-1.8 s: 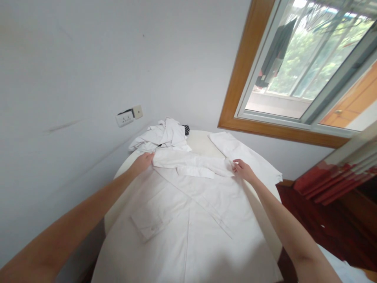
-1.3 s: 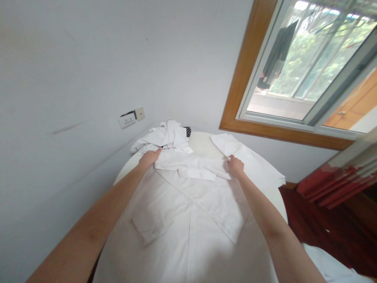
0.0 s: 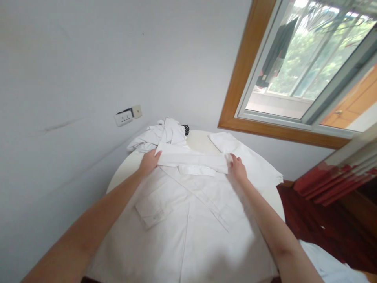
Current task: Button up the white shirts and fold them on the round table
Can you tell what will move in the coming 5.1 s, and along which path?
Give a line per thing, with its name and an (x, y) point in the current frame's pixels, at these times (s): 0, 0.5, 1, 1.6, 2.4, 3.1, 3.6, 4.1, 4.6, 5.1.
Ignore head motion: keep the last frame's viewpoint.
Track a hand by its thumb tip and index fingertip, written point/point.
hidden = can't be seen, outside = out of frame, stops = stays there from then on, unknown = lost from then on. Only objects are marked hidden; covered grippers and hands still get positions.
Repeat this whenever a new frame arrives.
white button-up shirt: (188, 214) (189, 211) (189, 210) (189, 211) (191, 214) (192, 215) (193, 211) (196, 205) (197, 193) (195, 165)
left hand: (161, 151)/(160, 155) (164, 155)/(161, 148) (192, 163)/(194, 156) (176, 162)/(176, 152) (130, 280)/(154, 237) (103, 273)/(134, 252) (102, 259)/(118, 246) (109, 230)/(120, 216) (129, 192)/(132, 188) (157, 138)/(156, 137)
right hand: (233, 163)/(231, 155) (228, 165)/(227, 160) (196, 164)/(197, 157) (223, 164)/(225, 158) (237, 258)/(227, 228) outside/(237, 254) outside/(251, 267) (280, 279)/(267, 270) (273, 239)/(265, 235) (246, 155)/(247, 159)

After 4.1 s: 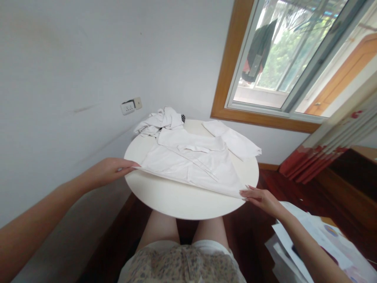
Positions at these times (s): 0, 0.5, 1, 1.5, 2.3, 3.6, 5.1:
white button-up shirt: (191, 163) (192, 154) (190, 142) (191, 147) (189, 147) (191, 147) (192, 148)
left hand: (134, 169)/(138, 168) (146, 146)/(146, 148) (160, 119)/(158, 119) (163, 129)/(163, 128) (185, 147)/(186, 142) (179, 143)/(179, 137) (184, 142)/(180, 137)
right hand: (247, 199)/(240, 197) (243, 176)/(239, 176) (229, 131)/(231, 136) (220, 136)/(222, 136) (186, 145)/(187, 141) (204, 143)/(206, 139) (209, 143)/(212, 141)

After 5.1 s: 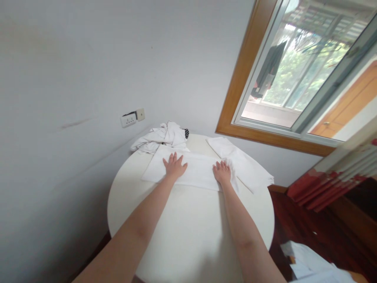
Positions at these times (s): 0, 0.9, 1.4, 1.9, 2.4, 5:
white button-up shirt: (196, 170) (194, 172) (193, 172) (193, 172) (194, 171) (243, 160)
left hand: (187, 164)/(183, 156) (175, 172)/(172, 163) (157, 163)/(146, 161) (162, 164)/(155, 161) (160, 161)/(155, 162) (225, 184)/(232, 177)
right hand: (215, 167)/(218, 163) (200, 178)/(203, 170) (232, 175)/(235, 170) (228, 173)/(230, 173) (228, 170)/(229, 169) (256, 177)/(272, 173)

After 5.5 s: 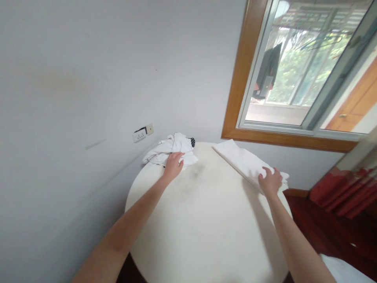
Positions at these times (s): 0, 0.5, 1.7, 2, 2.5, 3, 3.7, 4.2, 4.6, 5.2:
white button-up shirt: (170, 146) (170, 148) (171, 160) (171, 165) (180, 181) (183, 181) (185, 180) (188, 179) (191, 181) (188, 183)
left hand: (182, 160)/(185, 154) (171, 152)/(170, 150) unknown
right hand: (262, 174)/(264, 168) (212, 183)/(208, 179) (210, 148)/(207, 146) (227, 158)/(220, 154) (211, 193)/(208, 190) (218, 186)/(214, 187) (212, 190)/(212, 188) (246, 173)/(242, 176) (258, 173)/(255, 174) (228, 190)/(226, 180)

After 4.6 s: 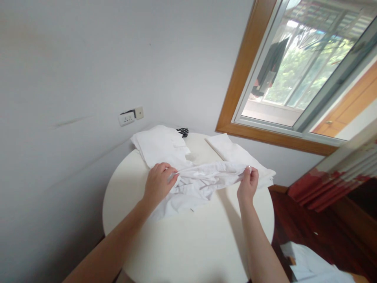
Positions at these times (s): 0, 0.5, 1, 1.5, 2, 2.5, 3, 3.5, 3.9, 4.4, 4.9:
white button-up shirt: (180, 173) (175, 174) (176, 174) (181, 177) (221, 65) (253, 101) (218, 234) (193, 199) (190, 205) (187, 204) (187, 208)
left hand: (176, 174)/(176, 172) (162, 167)/(162, 165) (170, 170)/(169, 168) (165, 163)/(169, 156) outside unknown
right hand: (249, 169)/(245, 171) (216, 185)/(216, 174) (222, 176)/(220, 172) (234, 166)/(233, 163) unknown

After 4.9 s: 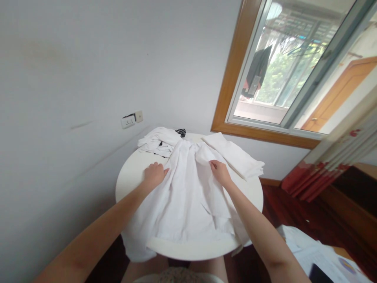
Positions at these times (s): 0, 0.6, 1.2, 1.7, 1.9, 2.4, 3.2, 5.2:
white button-up shirt: (188, 195) (187, 190) (188, 190) (184, 191) (184, 189) (183, 187) (183, 187) (174, 200)
left hand: (168, 169)/(161, 170) (156, 152)/(153, 152) (164, 179)/(154, 178) (137, 154)/(135, 156) (133, 143)/(129, 144) (128, 134)/(122, 133) (134, 132)/(127, 129) (121, 205)/(118, 213)
right hand: (211, 165)/(208, 165) (196, 177)/(193, 178) (178, 171)/(182, 176) (189, 158)/(186, 161) (187, 161)/(181, 164) (192, 176)/(198, 167) (183, 211)/(178, 208) (194, 145)/(194, 145)

